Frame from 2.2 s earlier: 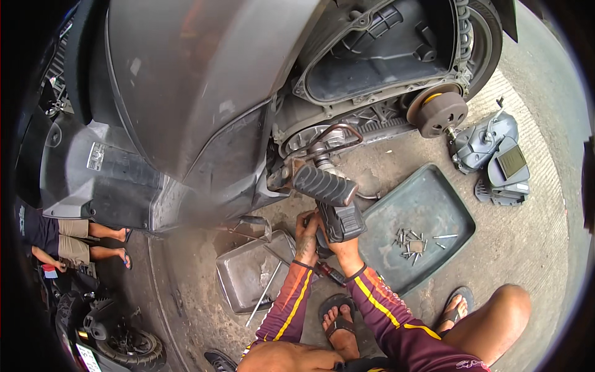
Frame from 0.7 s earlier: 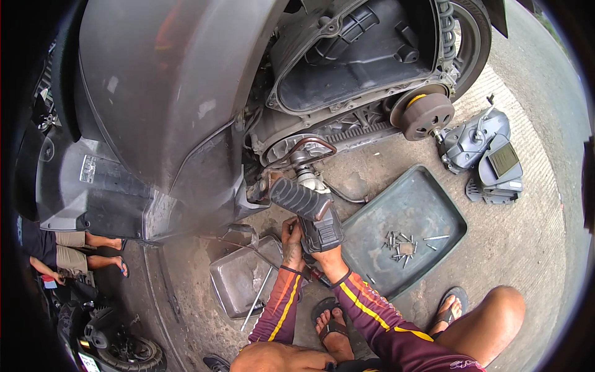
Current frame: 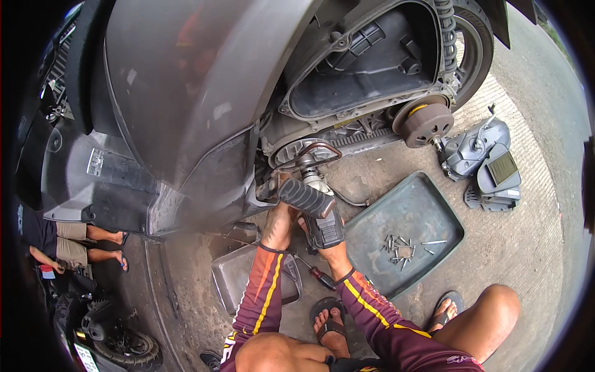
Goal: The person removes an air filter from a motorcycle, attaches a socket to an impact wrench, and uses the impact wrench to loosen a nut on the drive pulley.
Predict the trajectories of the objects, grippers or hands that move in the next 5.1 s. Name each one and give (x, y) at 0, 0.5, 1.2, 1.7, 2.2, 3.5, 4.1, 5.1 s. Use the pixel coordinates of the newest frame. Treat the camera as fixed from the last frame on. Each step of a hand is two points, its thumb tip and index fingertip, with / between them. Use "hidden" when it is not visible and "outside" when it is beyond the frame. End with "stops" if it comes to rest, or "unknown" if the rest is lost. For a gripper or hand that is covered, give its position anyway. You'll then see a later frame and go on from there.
cordless impact wrench: (323, 221) (319, 244) (399, 274) (384, 284) (470, 232) (396, 270) (409, 286) (409, 273)
silver socket: (306, 163) (302, 188) (372, 252) (320, 263) (328, 264) (303, 270) (357, 285) (367, 251)
left hand: (289, 186)/(302, 187) (297, 188)/(316, 192) (303, 246)/(336, 229) (298, 238)/(315, 246) (329, 242)/(330, 257) (283, 249)/(308, 263) (381, 304)/(373, 269) (367, 248)/(375, 244)
right hand: (302, 222)/(309, 205) (308, 243)/(311, 222) (370, 257)/(370, 235) (389, 300)/(371, 271) (446, 254)/(432, 210) (376, 283)/(374, 262) (370, 304)/(367, 279) (382, 294)/(381, 271)

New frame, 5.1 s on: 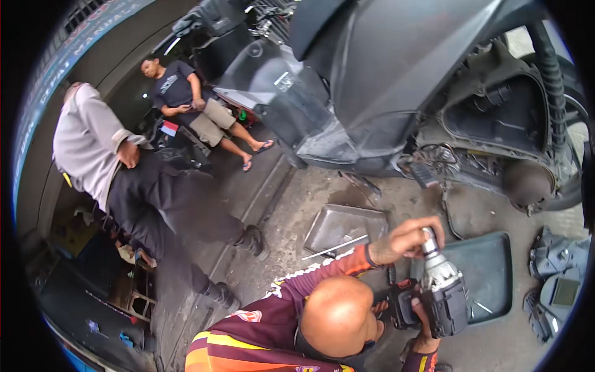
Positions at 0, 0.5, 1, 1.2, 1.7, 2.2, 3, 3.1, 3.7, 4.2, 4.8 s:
cordless impact wrench: (442, 295) (459, 300) (428, 267) (415, 236) (417, 209) (413, 210) (412, 215) (412, 216) (413, 210) (411, 211) (416, 221)
silver socket: (429, 242) (462, 245) (433, 213) (427, 192) (431, 166) (431, 167) (424, 170) (426, 171) (427, 169) (426, 168) (429, 179)
left hand: (430, 237)/(437, 244) (473, 231)/(467, 246) (424, 206)/(439, 220) (422, 187)/(429, 203) (423, 164)/(434, 176) (421, 160)/(434, 176) (417, 163)/(426, 182) (419, 164)/(428, 182) (421, 162)/(431, 178) (419, 161)/(432, 178) (392, 221)/(400, 224)
right hand: (412, 303)/(426, 287) (423, 300)/(437, 283) (399, 264)/(413, 251) (396, 240)/(407, 232) (400, 214)/(417, 203) (402, 214)/(427, 198) (397, 217)/(413, 205) (399, 218)/(415, 205) (402, 215)/(423, 199) (400, 212)/(417, 200) (400, 214)/(416, 204)

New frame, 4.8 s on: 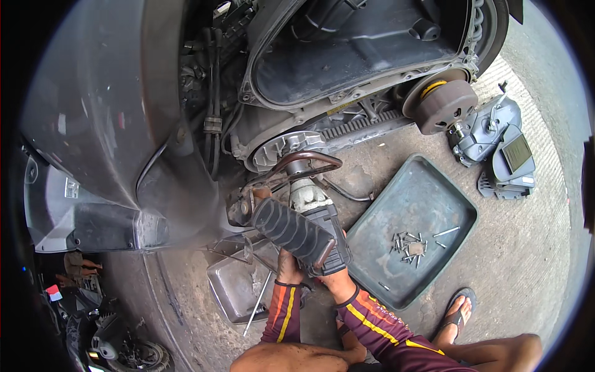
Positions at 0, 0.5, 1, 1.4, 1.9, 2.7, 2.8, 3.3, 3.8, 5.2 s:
cordless impact wrench: (318, 223) (320, 227) (329, 218) (325, 217) (328, 219) (330, 219) (328, 220) (333, 220) (332, 216) (325, 226)
left hand: (291, 236)/(300, 231) (291, 239)/(300, 233) (288, 234)/(298, 228) (295, 235)/(298, 226) (293, 243)/(291, 234) (297, 238)/(292, 224) (296, 239)/(291, 227) (294, 238)/(289, 227) (297, 241)/(294, 231) (297, 236)/(295, 225)
right hand: (298, 244)/(308, 216) (301, 243)/(325, 209) (304, 246)/(320, 212) (300, 247)/(309, 223) (298, 251)/(308, 231) (301, 247)/(310, 228) stops

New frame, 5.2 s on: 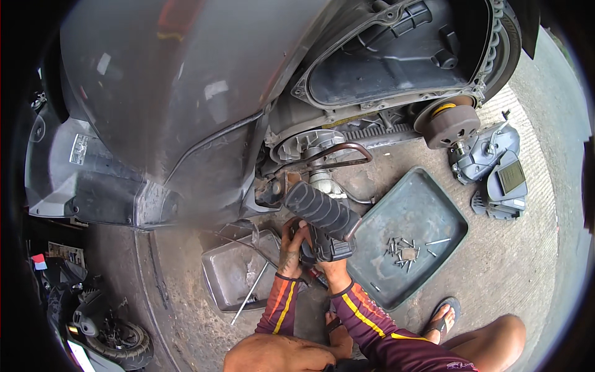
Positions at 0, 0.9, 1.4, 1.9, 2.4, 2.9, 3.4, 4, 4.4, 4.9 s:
cordless impact wrench: (328, 221) (333, 216) (334, 216) (337, 213) (333, 223) (338, 217) (341, 218) (330, 227) (365, 214) (348, 229)
silver socket: (314, 157) (312, 161) (312, 160) (316, 157) (318, 159) (320, 162) (323, 163) (326, 160) (328, 158) (331, 154)
left hand: (301, 228)/(299, 219) (303, 232)/(296, 221) (303, 231)/(297, 222) (303, 232)/(298, 223) (306, 230)/(302, 218) (305, 233)/(299, 222) (305, 232)/(298, 222) (306, 227)/(298, 216) (327, 220)/(316, 205) (314, 220)/(308, 214)
right hand: (303, 239)/(314, 217) (312, 231)/(327, 204) (312, 229)/(328, 202) (310, 227)/(332, 197) (306, 240)/(315, 217) (304, 240)/(326, 213) (307, 237)/(318, 219) (306, 227)/(311, 215) (334, 216)/(340, 202) (319, 227)/(320, 218)

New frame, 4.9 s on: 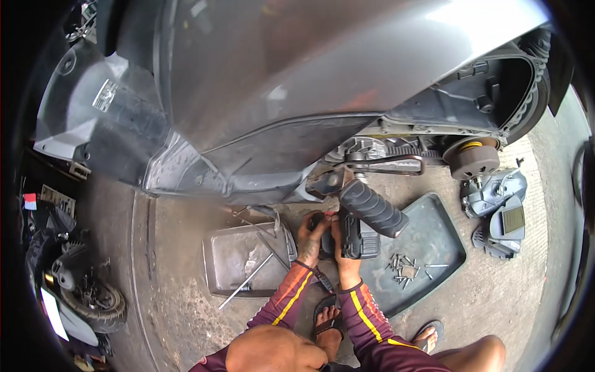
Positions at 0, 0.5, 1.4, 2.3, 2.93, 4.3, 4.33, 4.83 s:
cordless impact wrench: (358, 232) (355, 227) (358, 230) (360, 234) (360, 234) (356, 233) (359, 234) (356, 273)
silver socket: (357, 161) (350, 169) (355, 173) (354, 172) (354, 172) (351, 172) (353, 173) (351, 167)
left hand: (328, 218)/(322, 212) (321, 225)/(316, 218) (325, 223)/(324, 215) (323, 227)/(320, 221) (330, 225)/(327, 214) (331, 228)/(329, 217) (332, 228)/(331, 217) (328, 202)/(333, 200)
right hand: (333, 224)/(335, 217) (327, 238)/(330, 223) (328, 232)/(331, 225) (331, 239)/(336, 229) (333, 237)/(338, 224) (340, 237)/(348, 221) (342, 237)/(350, 221) (333, 253)/(344, 238)

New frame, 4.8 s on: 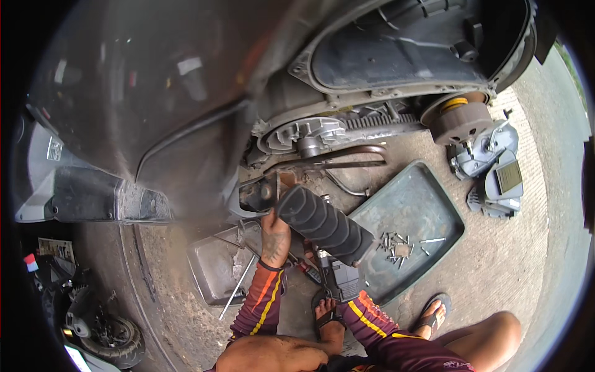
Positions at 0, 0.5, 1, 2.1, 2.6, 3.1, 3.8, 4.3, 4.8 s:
cordless impact wrench: (338, 268) (391, 259) (418, 254) (405, 258) (401, 262) (352, 290) (324, 265) (314, 228) (323, 227)
silver socket: (310, 148) (288, 152) (282, 178) (291, 173) (315, 213) (298, 227) (295, 186) (288, 148) (289, 158)
left hand: (290, 196)/(297, 189) (284, 146)/(311, 159) (283, 171)/(308, 179) (280, 140)/(307, 148) (316, 197)/(332, 192) (285, 218)/(313, 222) (286, 185)/(316, 197) (279, 144)/(318, 149) (287, 150)/(316, 160)
right hand: (308, 250)/(317, 231) (356, 263)/(358, 236) (386, 258)/(385, 229) (373, 263)/(384, 232) (363, 275)/(370, 244) (317, 304)/(319, 274) (291, 276)/(305, 246) (293, 236)/(314, 198) (296, 234)/(304, 205)

